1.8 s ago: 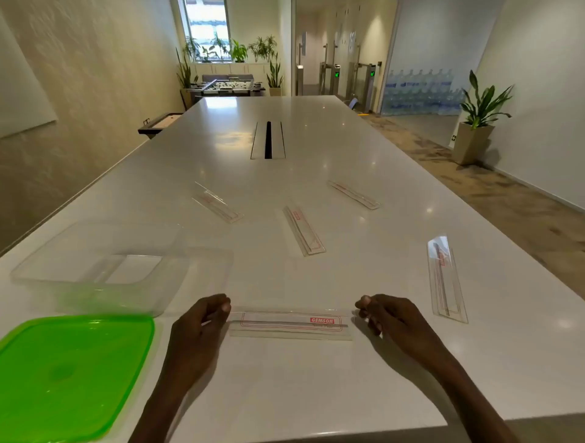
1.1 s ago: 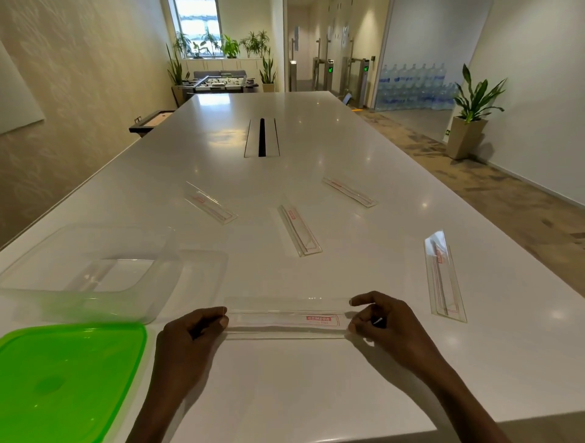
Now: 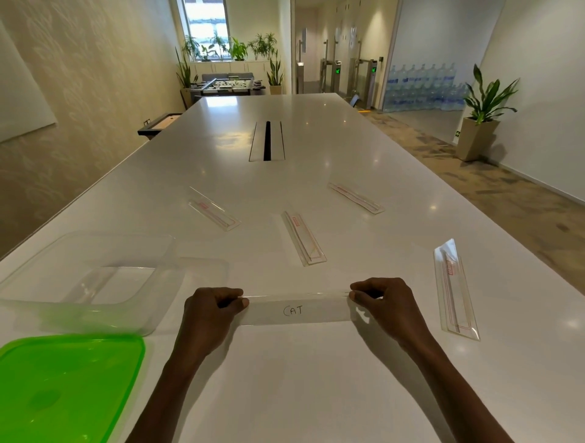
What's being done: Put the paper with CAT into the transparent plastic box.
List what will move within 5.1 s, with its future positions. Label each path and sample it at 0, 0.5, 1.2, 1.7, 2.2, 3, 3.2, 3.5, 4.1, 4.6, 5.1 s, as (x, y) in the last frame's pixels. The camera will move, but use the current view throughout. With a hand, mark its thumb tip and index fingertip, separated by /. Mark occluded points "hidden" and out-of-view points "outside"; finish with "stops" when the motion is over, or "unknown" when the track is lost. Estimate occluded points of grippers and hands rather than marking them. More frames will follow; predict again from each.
clear name holder with CAT paper: (295, 309) (294, 310) (294, 309) (291, 302) (212, 251) (54, 254) (63, 268) (79, 290) (83, 312) (77, 320) (87, 322)
left hand: (245, 298)/(242, 289) (253, 304)/(238, 279) (259, 316)/(267, 294) (251, 306)/(264, 296) (166, 251)/(185, 225) (27, 251)/(53, 231) (34, 270)/(59, 252) (48, 293)/(74, 275) (56, 296)/(79, 290) (53, 303)/(76, 294) (60, 285)/(82, 258)
right hand: (353, 292)/(351, 286) (349, 287)/(351, 274) (340, 312)/(331, 292) (342, 304)/(332, 295) (271, 252)/(263, 234) (104, 254)/(113, 229) (108, 274)/(117, 253) (118, 298)/(131, 273) (139, 288)/(138, 291) (133, 284)/(131, 290) (106, 272)/(121, 259)

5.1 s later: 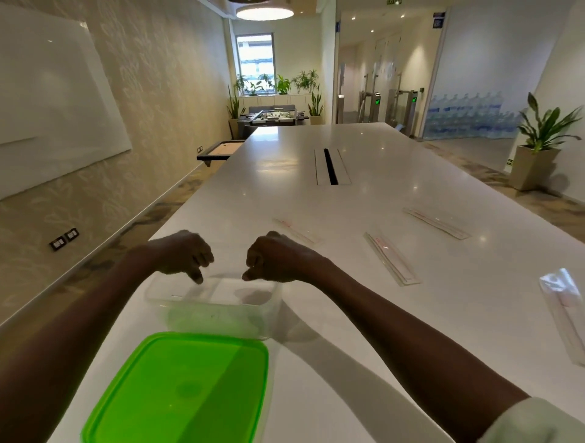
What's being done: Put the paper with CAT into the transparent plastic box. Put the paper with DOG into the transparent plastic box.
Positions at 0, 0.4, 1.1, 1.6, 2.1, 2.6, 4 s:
clear name holder with DOG paper: (567, 315) (567, 315) (567, 315) (567, 315) outside (578, 317) (573, 312)
left hand: (197, 286)/(209, 264) (315, 233)/(315, 218) (472, 283)/(469, 274) (505, 266)/(514, 268) (540, 273)/(539, 268) (537, 270)/(548, 276) (523, 274)/(515, 288)
right hand: (244, 277)/(250, 267) (320, 247)/(322, 247) (512, 295)/(509, 291) outside (583, 362)/outside outside outside

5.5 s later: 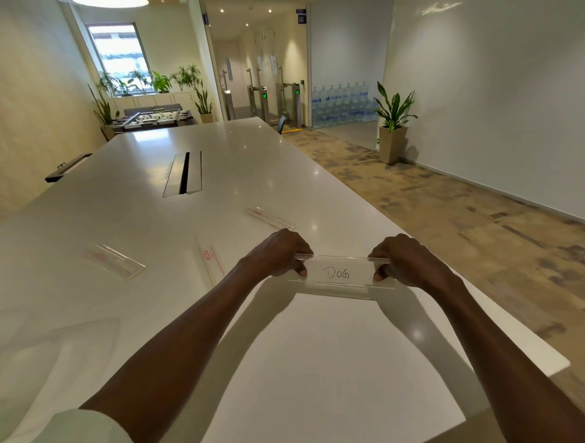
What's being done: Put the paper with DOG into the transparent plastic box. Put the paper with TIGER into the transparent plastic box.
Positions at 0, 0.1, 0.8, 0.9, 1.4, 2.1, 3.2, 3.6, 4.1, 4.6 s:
clear name holder with DOG paper: (340, 272) (331, 268) (179, 276) (143, 285) outside outside outside outside stops
left hand: (303, 275)/(305, 263) (294, 272)/(299, 258) (128, 284)/(144, 257) (91, 294)/(108, 266) outside outside outside outside outside/(2, 252) (138, 257)/(142, 249)
right hand: (381, 281)/(375, 273) (373, 277)/(369, 269) (225, 280)/(218, 261) (189, 287)/(183, 266) outside/(12, 311) outside (0, 375)/outside outside outside (167, 287)/(174, 278)

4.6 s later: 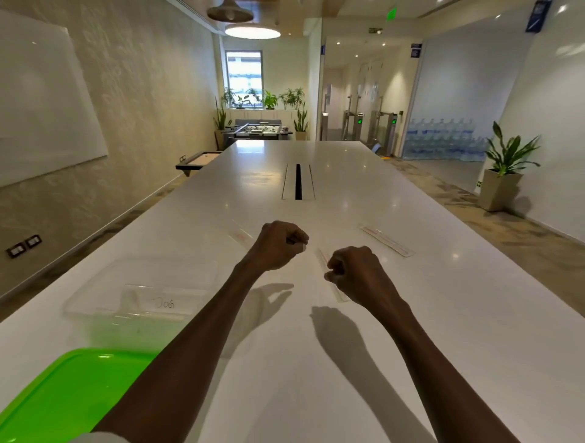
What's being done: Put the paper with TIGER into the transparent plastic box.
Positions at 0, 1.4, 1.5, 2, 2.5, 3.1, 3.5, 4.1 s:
clear name holder with TIGER paper: (331, 274) (331, 274) (331, 274) (335, 272) (340, 269) (343, 268) (341, 275) (337, 278)
left hand: (304, 245)/(306, 240) (306, 257)/(313, 247) (305, 258)/(314, 248) (308, 261)/(317, 247) (305, 252)/(319, 245) (311, 244)/(308, 236) (308, 252)/(309, 250) (314, 264)/(316, 249)
right hand: (326, 276)/(331, 271) (342, 295)/(346, 301) (342, 296)/(347, 303) (339, 297)/(343, 303) (367, 288)/(362, 290) (390, 260)/(394, 271) (383, 264)/(391, 272) (368, 271)/(371, 253)

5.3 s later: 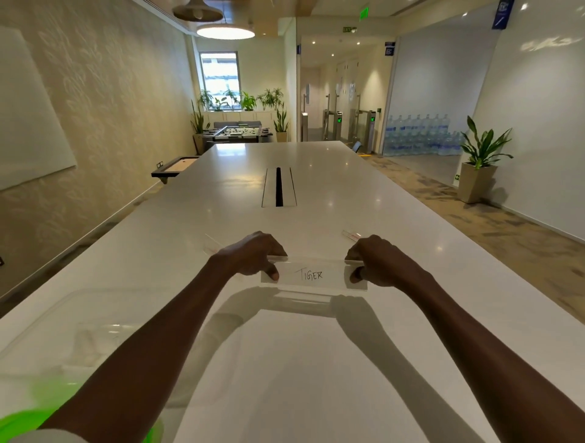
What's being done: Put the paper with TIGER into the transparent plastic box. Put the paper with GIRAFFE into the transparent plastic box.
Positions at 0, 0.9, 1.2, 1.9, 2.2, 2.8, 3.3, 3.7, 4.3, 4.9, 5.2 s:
clear name holder with TIGER paper: (313, 274) (121, 297) (99, 323) (94, 374) (100, 380) (94, 378) stops
clear name holder with GIRAFFE paper: (212, 245) (212, 245) (212, 245) (212, 245) (212, 245) (212, 245) (212, 245) (212, 245) (212, 245) (228, 255) (234, 257)
left hand: (277, 278)/(286, 261) (69, 305)/(97, 277) (45, 335)/(77, 307) (53, 367)/(82, 346) (59, 365)/(79, 353) (134, 304)/(142, 283) (227, 257)/(231, 246) (230, 271)/(232, 262) (220, 282)/(219, 272) (221, 283)/(220, 271) (219, 279)/(213, 269)
right hand: (355, 281)/(350, 264) (160, 302)/(168, 276) (132, 329)/(139, 299) (145, 348)/(136, 351) (141, 340)/(141, 352) (138, 325)/(146, 314) (246, 297)/(251, 295) (277, 290)/(278, 293) (242, 286)/(247, 283) (241, 279)/(244, 279) (257, 279)/(258, 284)

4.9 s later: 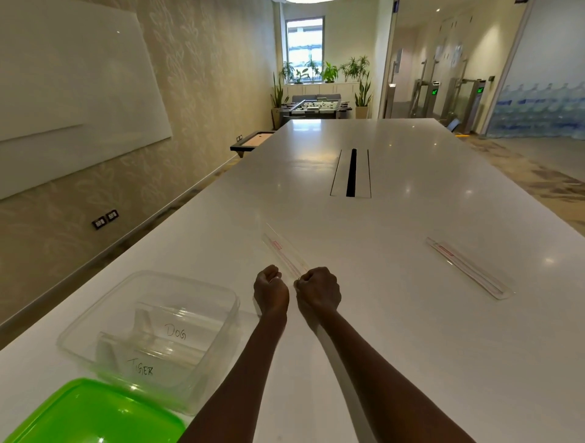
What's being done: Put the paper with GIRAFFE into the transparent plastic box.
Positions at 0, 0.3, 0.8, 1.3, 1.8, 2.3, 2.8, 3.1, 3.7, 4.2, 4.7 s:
clear name holder with GIRAFFE paper: (285, 253) (291, 257) (319, 268) (334, 281) (333, 288) (331, 288) (330, 290) (336, 285) (293, 271) (187, 287) (180, 311)
left hand: (275, 282)/(275, 268) (273, 278)/(269, 264) (271, 261)/(276, 253) (283, 270)/(287, 278) (285, 279)/(287, 290) (306, 300)/(304, 272) (290, 294)/(300, 291) (298, 296)/(306, 283) (240, 290)/(255, 259) (124, 305)/(152, 275) (122, 323)/(150, 298)
right hand: (296, 283)/(299, 283) (313, 288)/(314, 293) (354, 288)/(355, 291) (372, 274)/(387, 280) (369, 277)/(386, 283) (360, 291)/(355, 267) (364, 297)/(353, 285) (374, 294)/(361, 281) (330, 289)/(325, 265) (204, 313)/(210, 283) (190, 333)/(196, 300)

